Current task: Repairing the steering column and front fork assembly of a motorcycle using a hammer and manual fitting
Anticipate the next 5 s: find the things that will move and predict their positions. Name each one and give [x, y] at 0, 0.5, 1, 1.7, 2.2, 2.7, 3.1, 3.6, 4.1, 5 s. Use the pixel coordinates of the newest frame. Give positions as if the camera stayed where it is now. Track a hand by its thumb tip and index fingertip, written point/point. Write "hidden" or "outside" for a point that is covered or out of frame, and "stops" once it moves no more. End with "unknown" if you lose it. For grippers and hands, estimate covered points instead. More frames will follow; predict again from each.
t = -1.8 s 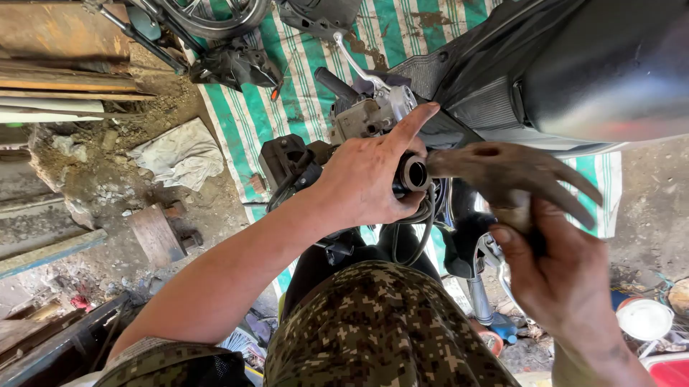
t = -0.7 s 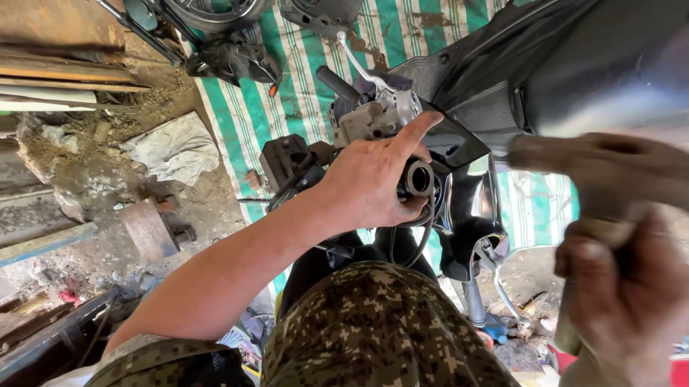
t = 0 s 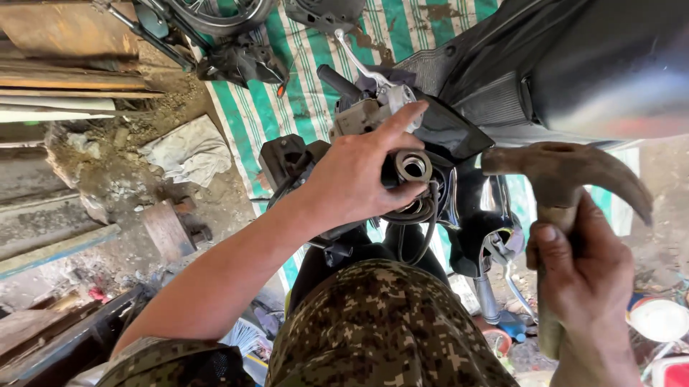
claw hammer with wooden handle: [557, 206] [545, 213] [531, 215] [506, 200] [501, 195] [504, 203] [505, 216] [505, 221] [478, 189] [492, 204]
steel bearing race ring: [413, 167] [400, 169] [330, 134] [307, 104] [309, 104] [383, 147] [388, 174] [413, 168] [409, 170] [405, 168]
left hand: [427, 190]/[423, 99] [415, 196]/[401, 126] [339, 156]/[287, 87] [322, 131]/[261, 82] [327, 137]/[262, 80] [402, 176]/[361, 123] [409, 191]/[375, 149] [423, 185]/[404, 130] [419, 188]/[397, 135] [403, 208]/[414, 179]
right hand: [544, 227]/[565, 178] [535, 228]/[534, 211] [525, 231]/[526, 202] [502, 213]/[500, 202] [496, 206]/[493, 198] [499, 219]/[499, 200] [503, 233]/[503, 206] [503, 242]/[502, 210] [478, 212]/[486, 213] [488, 225]/[497, 200]

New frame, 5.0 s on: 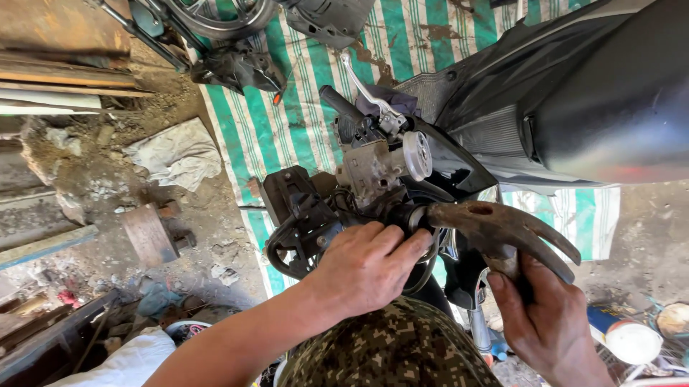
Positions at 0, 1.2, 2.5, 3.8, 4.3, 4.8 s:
claw hammer with wooden handle: [502, 257] [498, 251] [539, 273] [494, 277] stops
steel bearing race ring: [418, 218] [414, 216] [419, 223] [424, 227] stops
left hand: [414, 259]/[427, 232] [422, 251]/[426, 239] [412, 253]/[413, 231] [421, 246]/[437, 205] [420, 243]/[436, 207] [420, 217]/[432, 208]
right hand: [498, 279]/[506, 253] [506, 276]/[516, 241] [533, 286]/[528, 268] [484, 300]/[488, 310] [487, 300]/[492, 298] [486, 299]/[491, 281]

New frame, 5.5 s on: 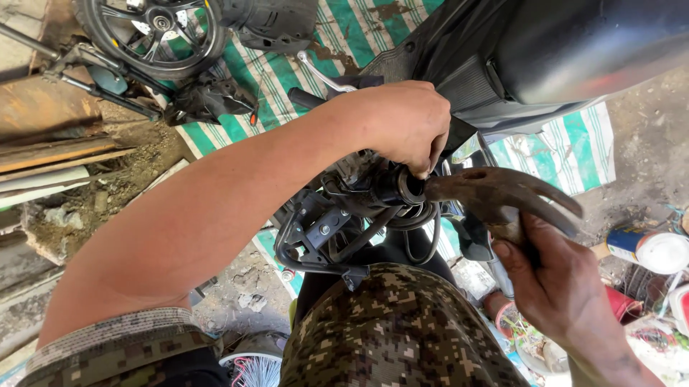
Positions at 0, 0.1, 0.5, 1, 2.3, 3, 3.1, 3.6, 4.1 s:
claw hammer with wooden handle: [507, 226] [521, 230] [515, 236] [650, 260] [575, 215] [578, 188] [570, 189] [508, 166] [498, 164]
steel bearing race ring: [413, 185] [415, 185] [414, 187] [419, 185] [411, 188] [415, 104] [415, 99] [416, 186] [421, 174]
left hand: [419, 167]/[418, 176] [419, 169]/[419, 174] [418, 167]/[420, 174] [417, 161]/[420, 172] [414, 164]/[408, 177] [420, 92]/[433, 89] [418, 87]/[431, 65] [415, 187]/[411, 179] [410, 169]/[414, 158]
right hand: [502, 247]/[511, 217] [512, 250]/[522, 206] [516, 261]/[526, 253] [655, 269]/[644, 274] [570, 230]/[571, 200] [574, 203]/[570, 174] [566, 203]/[560, 181] [499, 195]/[496, 161] [502, 182]/[490, 166]

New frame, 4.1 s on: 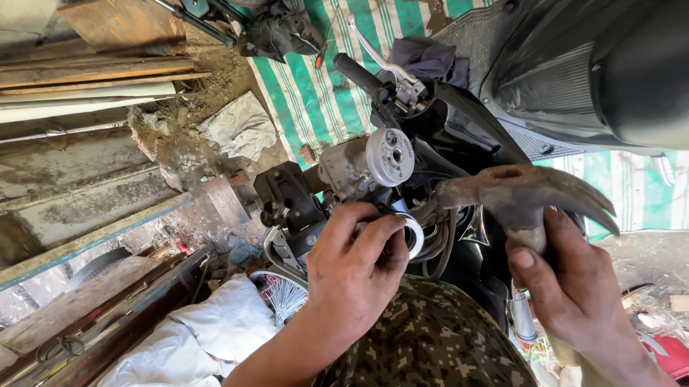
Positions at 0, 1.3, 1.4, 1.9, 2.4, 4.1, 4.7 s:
claw hammer with wooden handle: [525, 231] [510, 286] [510, 286] [520, 267] [545, 281] [515, 252] [518, 283]
left hand: [398, 223]/[399, 219] [414, 257]/[393, 243] [412, 257]/[394, 243] [396, 261]/[401, 241] [395, 258]/[402, 240] [396, 257]/[400, 244] [406, 256]/[412, 234]
right hand: [518, 257]/[518, 227] [502, 302]/[506, 265] [503, 303]/[507, 268] [514, 288]/[520, 253] [531, 301]/[553, 269] [512, 276]/[529, 253] [509, 305]/[526, 271]

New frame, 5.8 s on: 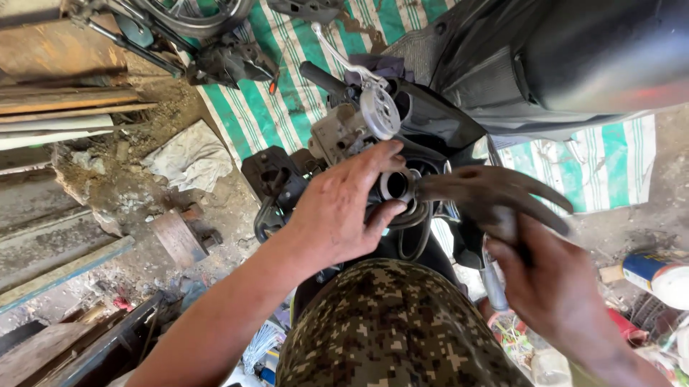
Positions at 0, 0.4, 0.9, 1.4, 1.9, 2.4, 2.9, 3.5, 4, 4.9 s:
claw hammer with wooden handle: [500, 224] [498, 217] [547, 222] [553, 264] [540, 245] [476, 224] [544, 231] [499, 227] [485, 211] [583, 209]
left hand: [403, 207]/[395, 145] [405, 204]/[393, 145] [400, 204]/[407, 183] [369, 205]/[409, 178] [407, 221]/[412, 165] [415, 214]/[402, 109] [412, 217]/[404, 115] [412, 214]/[406, 111] [401, 207]/[397, 190] [396, 206]/[391, 205]
right hand: [503, 250]/[515, 238] [504, 239]/[515, 235] [535, 247]/[565, 200] [529, 279]/[545, 277] [533, 265]/[562, 214] [484, 248]/[503, 254] [526, 255]/[504, 217] [489, 244]/[493, 229] [486, 235]/[501, 187] [535, 223]/[548, 199]

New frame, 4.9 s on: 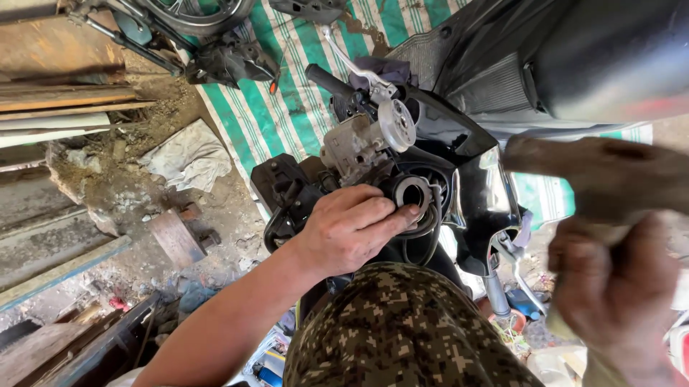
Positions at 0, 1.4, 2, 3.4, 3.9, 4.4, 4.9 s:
claw hammer with wooden handle: [603, 224] [499, 204] [568, 245] [533, 207] [519, 217] [590, 205] [522, 238]
steel bearing race ring: [412, 197] [412, 196] [415, 193] [412, 195] [410, 193] [407, 193] [373, 190]
left hand: [414, 217]/[410, 216] [422, 222]/[410, 179] [403, 225]/[421, 133] [412, 227]/[402, 143] [419, 227]/[415, 158] [410, 229]/[406, 166] [337, 217]/[324, 187]
right hand: [553, 237]/[566, 212] [505, 230]/[513, 225] [537, 259]/[559, 237] [510, 227]/[529, 217] [521, 246]/[544, 195] [574, 228]/[586, 188] [502, 260]/[511, 239]

